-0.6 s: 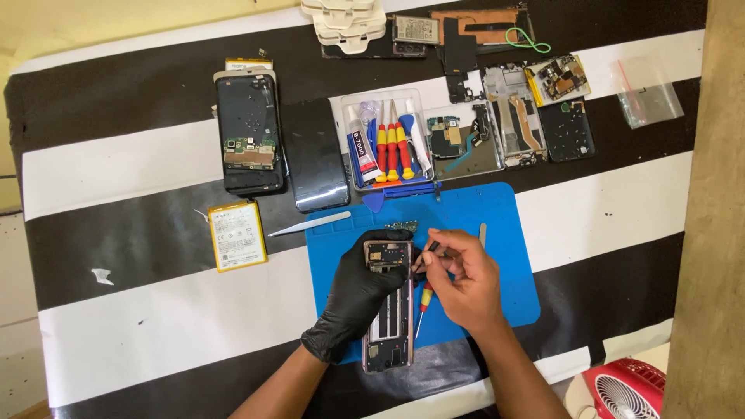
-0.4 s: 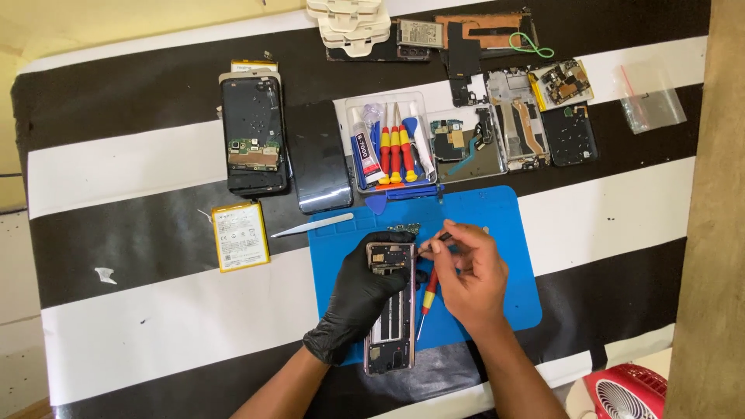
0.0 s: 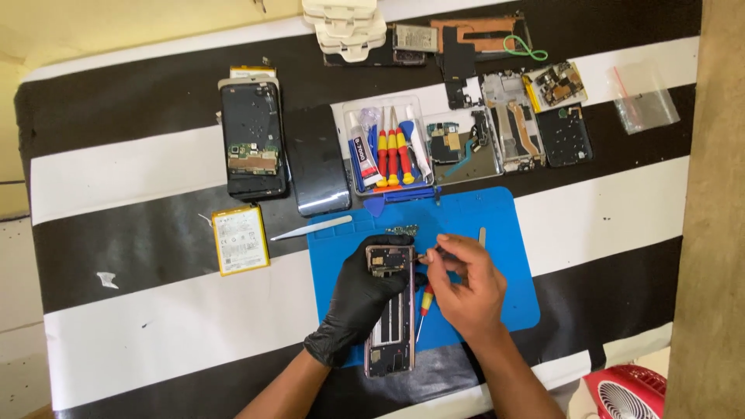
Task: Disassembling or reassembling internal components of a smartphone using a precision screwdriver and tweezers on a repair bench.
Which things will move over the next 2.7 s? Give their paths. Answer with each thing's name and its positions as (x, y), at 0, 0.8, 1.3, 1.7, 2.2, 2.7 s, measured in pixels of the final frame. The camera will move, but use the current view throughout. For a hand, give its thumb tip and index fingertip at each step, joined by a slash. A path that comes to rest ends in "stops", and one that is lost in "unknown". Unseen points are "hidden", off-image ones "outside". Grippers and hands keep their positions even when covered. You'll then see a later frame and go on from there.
thin black-handled precision tool: (439, 255) (440, 269) (438, 298) (439, 303) (436, 319) (437, 350)
right hand: (437, 251)/(443, 234) (431, 264)/(425, 267) (424, 294)/(426, 293) (425, 300)/(425, 298) (422, 319)/(425, 311) (423, 347)/(425, 343)

